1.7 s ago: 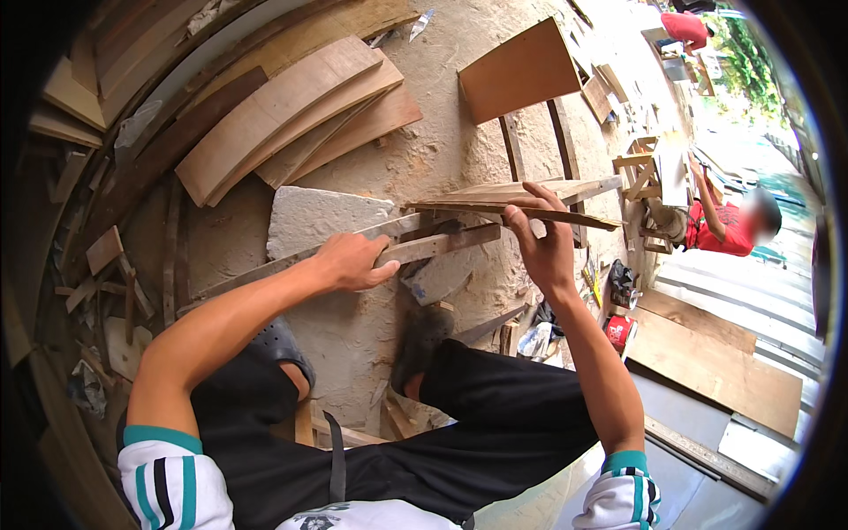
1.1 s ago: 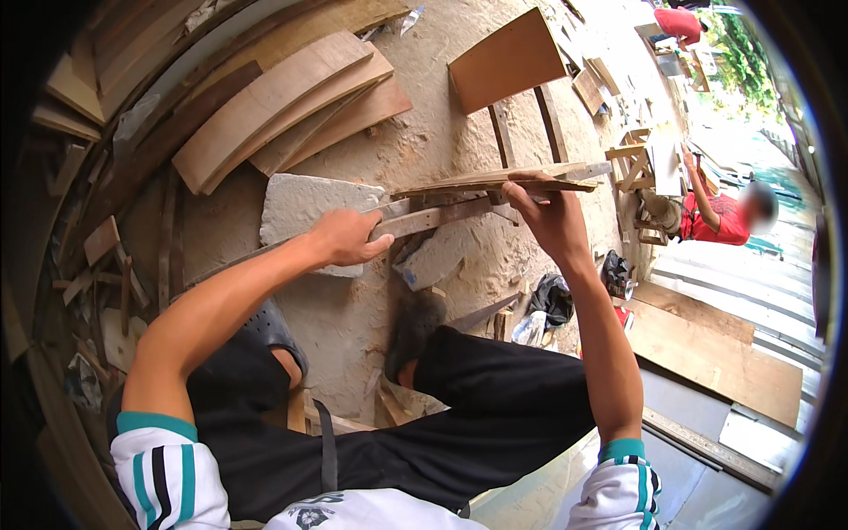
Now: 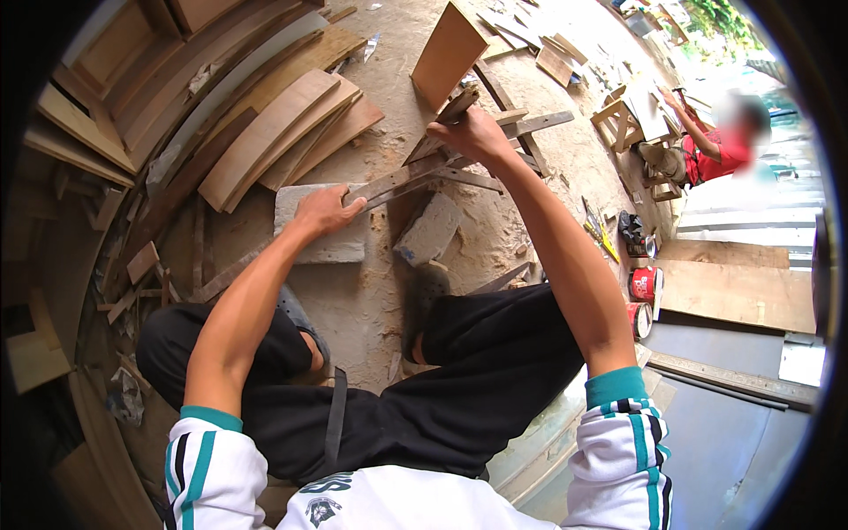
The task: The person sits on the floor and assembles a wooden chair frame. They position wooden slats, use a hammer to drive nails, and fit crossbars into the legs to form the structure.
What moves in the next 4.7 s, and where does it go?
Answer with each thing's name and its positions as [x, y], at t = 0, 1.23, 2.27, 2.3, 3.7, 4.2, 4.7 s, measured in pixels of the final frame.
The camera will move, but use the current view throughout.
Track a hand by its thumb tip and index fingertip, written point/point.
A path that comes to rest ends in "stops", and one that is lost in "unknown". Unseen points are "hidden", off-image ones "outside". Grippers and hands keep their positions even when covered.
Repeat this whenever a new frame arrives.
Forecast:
grey weathered wooden slat: [318, 215] [323, 208] [325, 205] [325, 204] [317, 209] [331, 200] [337, 193]
thin dark wooden strip: [437, 130] [433, 129] [420, 134] [421, 134] [431, 129] [413, 139] [407, 133]
left hand: [364, 202]/[344, 193] [358, 199]/[336, 189] [350, 198]/[327, 191] [350, 198]/[328, 191] [356, 197]/[333, 185] [349, 193]/[325, 203] [350, 192]/[327, 205]
right hand: [427, 127]/[444, 131] [422, 132]/[439, 127] [414, 126]/[432, 124] [413, 127]/[432, 124] [415, 132]/[434, 131] [404, 125]/[421, 120] [406, 128]/[412, 120]

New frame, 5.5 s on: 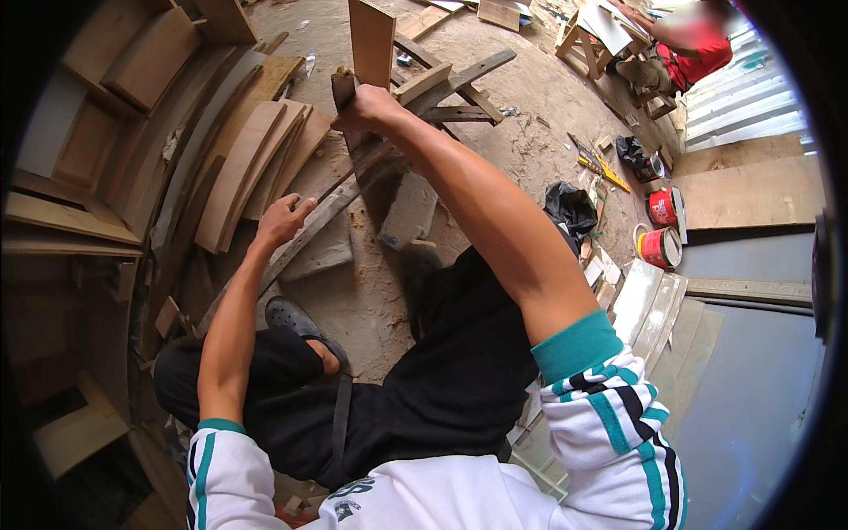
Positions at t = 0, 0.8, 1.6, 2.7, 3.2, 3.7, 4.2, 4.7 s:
grey weathered wooden slat: [294, 219] [278, 225] [274, 238] [259, 246] stops
brown wooden slat with nail holes: [311, 228] [294, 229] [283, 232] [233, 289] stops
thin dark wooden strip: [352, 132] [353, 128] [366, 120] [281, 201] [283, 280] [287, 292] [269, 273] [258, 272]
left hand: [314, 201]/[300, 215] [315, 203]/[298, 208] [322, 221]/[309, 222] [261, 211]/[250, 212] [318, 296]/[312, 286] [327, 311]/[325, 309] [314, 269]/[311, 262] [302, 246]/[296, 247]
right hand: [332, 127]/[352, 112] [337, 129]/[354, 115] [354, 115]/[368, 106] [379, 255]/[359, 264] [374, 299]/[364, 306] [377, 311]/[368, 309] [350, 193]/[328, 177] [329, 238]/[336, 215]

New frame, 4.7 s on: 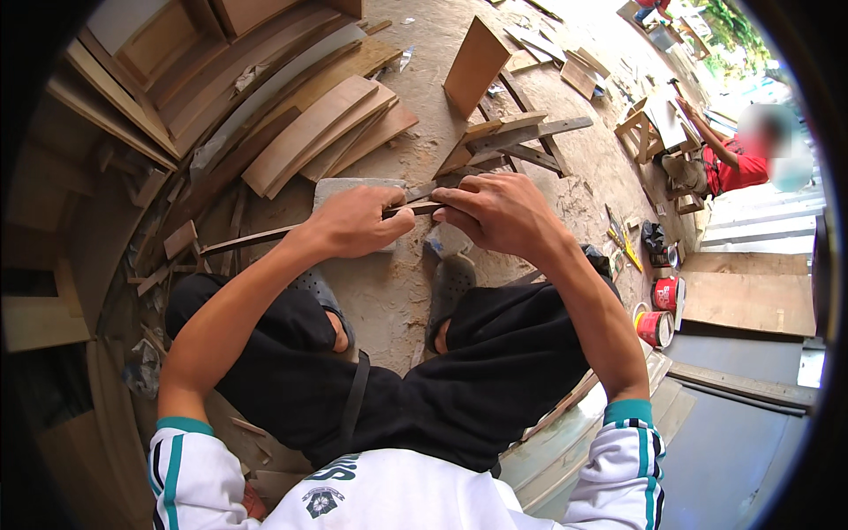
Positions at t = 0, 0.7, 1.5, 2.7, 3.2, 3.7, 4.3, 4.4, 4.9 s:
thin dark wooden strip: [351, 221] [351, 229] [357, 222] [355, 219] [352, 227] [363, 282] [381, 294] [376, 288] [368, 282]
left hand: [406, 215]/[390, 214] [398, 215]/[386, 227] [412, 209]/[392, 225] [415, 218]/[395, 210] [409, 224]/[388, 220] [378, 297]/[358, 288] [397, 301]/[375, 295] [388, 296]/[365, 291] [379, 295]/[352, 287]
right hand: [443, 216]/[450, 200] [442, 223]/[449, 204] [462, 220]/[477, 212] [432, 214]/[463, 215] [421, 222]/[454, 223] [441, 273]/[471, 262] [476, 280]/[494, 267] [470, 278]/[490, 265] [451, 282]/[472, 276]

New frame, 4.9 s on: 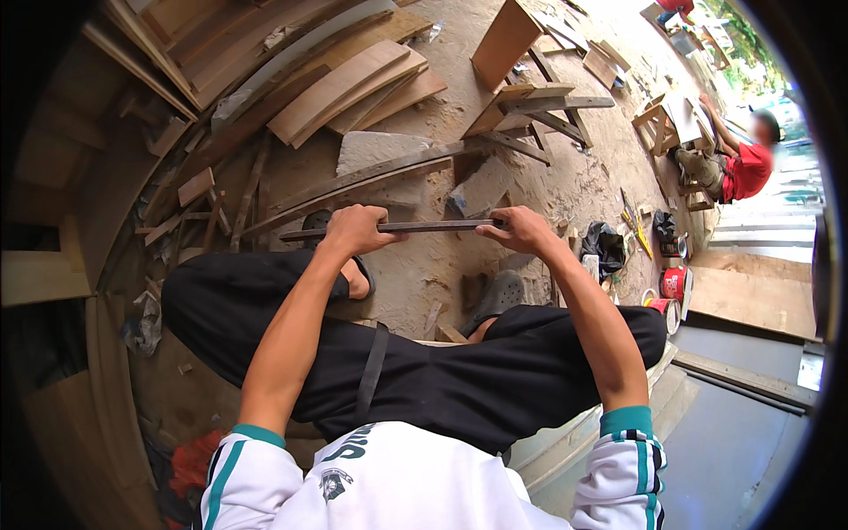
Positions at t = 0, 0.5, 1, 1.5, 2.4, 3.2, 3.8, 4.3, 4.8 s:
grey weathered wooden slat: [355, 176] [355, 176] [355, 176] [355, 176] [349, 193] [365, 97] [367, 69] [386, 143] [368, 147]
brown wooden slat with nail holes: [347, 191] [347, 191] [347, 191] [347, 191] [343, 207] [374, 110] [381, 112] [399, 182] [404, 179]
thin dark wooden strip: [395, 227] [406, 238] [493, 234] [552, 235] [566, 248] [573, 256] [576, 260] [580, 244] [580, 244]
left hand: [405, 240]/[377, 232] [443, 249]/[420, 239] [395, 215]/[379, 198] [367, 206]/[344, 188] [344, 210]/[342, 187] [376, 127]/[356, 99] [409, 78]/[386, 71] [418, 150]/[400, 147] [391, 140]/[387, 159]
right hand: [479, 230]/[498, 229] [469, 240]/[486, 236] [544, 273]/[545, 295] [563, 270]/[555, 299] [535, 284]/[547, 278] [555, 287]/[562, 288] [548, 316]/[554, 316] [444, 224]/[440, 224] [404, 204]/[406, 207]

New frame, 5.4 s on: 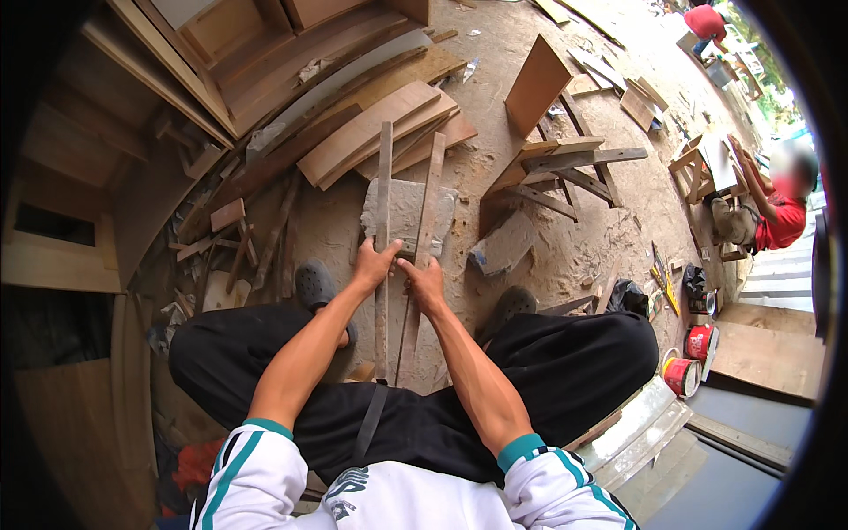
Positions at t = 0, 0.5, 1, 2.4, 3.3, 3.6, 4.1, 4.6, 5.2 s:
grey weathered wooden slat: [383, 242] [386, 255] [381, 254] [392, 227] [395, 224] [392, 223] [388, 230] [385, 221] [386, 222]
brown wooden slat with nail holes: [421, 254] [440, 268] [438, 266] [551, 274] [526, 279] [521, 279] [467, 270] [429, 248] [422, 221]
left hand: [399, 240]/[391, 244] [395, 261]/[381, 257] [390, 259]/[376, 256] [405, 225]/[389, 228] [412, 232]/[391, 226] [410, 229]/[388, 223] [396, 227]/[388, 226] [393, 221]/[385, 220] [390, 219]/[384, 222]
right hand: [401, 260]/[410, 261] [424, 277]/[436, 280] [423, 280]/[438, 282] [538, 272]/[518, 280] [517, 279]/[500, 290] [513, 284]/[500, 284] [451, 266]/[458, 267] [411, 257]/[420, 251] [396, 232]/[406, 228]

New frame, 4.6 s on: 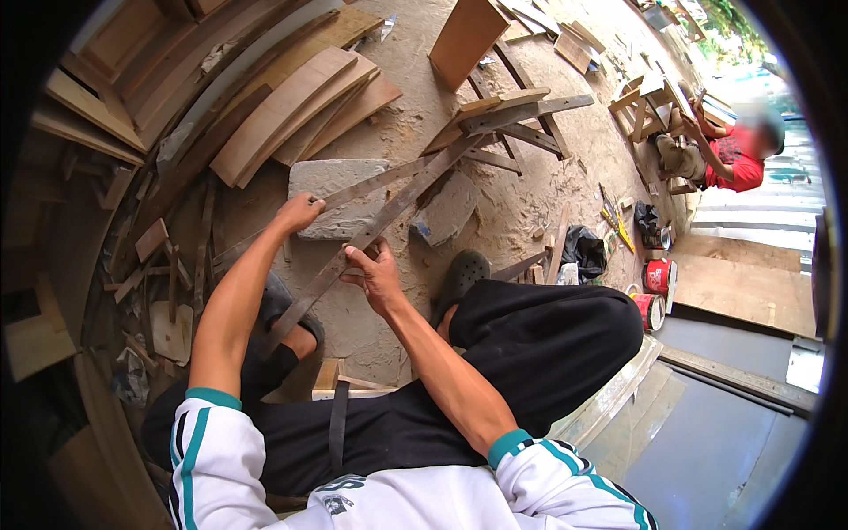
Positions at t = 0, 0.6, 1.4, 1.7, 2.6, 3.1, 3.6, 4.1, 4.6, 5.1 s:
grey weathered wooden slat: [315, 207] [317, 207] [315, 206] [314, 204] [323, 203] [331, 210] [332, 218] [326, 223] [265, 229] [262, 189]
brown wooden slat with nail holes: [370, 233] [357, 205] [351, 195] [350, 202] [357, 202] [359, 215] [363, 219] [357, 220] [309, 238] [345, 207]
left hand: [324, 205]/[316, 204] [321, 203]/[315, 207] [322, 201]/[315, 205] [321, 200]/[312, 204] [326, 200]/[316, 203] [332, 209]/[320, 211] [336, 213]/[322, 219] [335, 217]/[323, 221] [276, 225]/[260, 223] [271, 184]/[253, 187]
right hand: [351, 247]/[360, 237] [331, 224]/[340, 215] [318, 218]/[329, 208] [317, 225]/[327, 215] [328, 228]/[334, 222] [338, 236]/[344, 230] [344, 239]/[349, 234] [337, 242]/[339, 233] [300, 252]/[299, 235] [335, 201]/[337, 196]

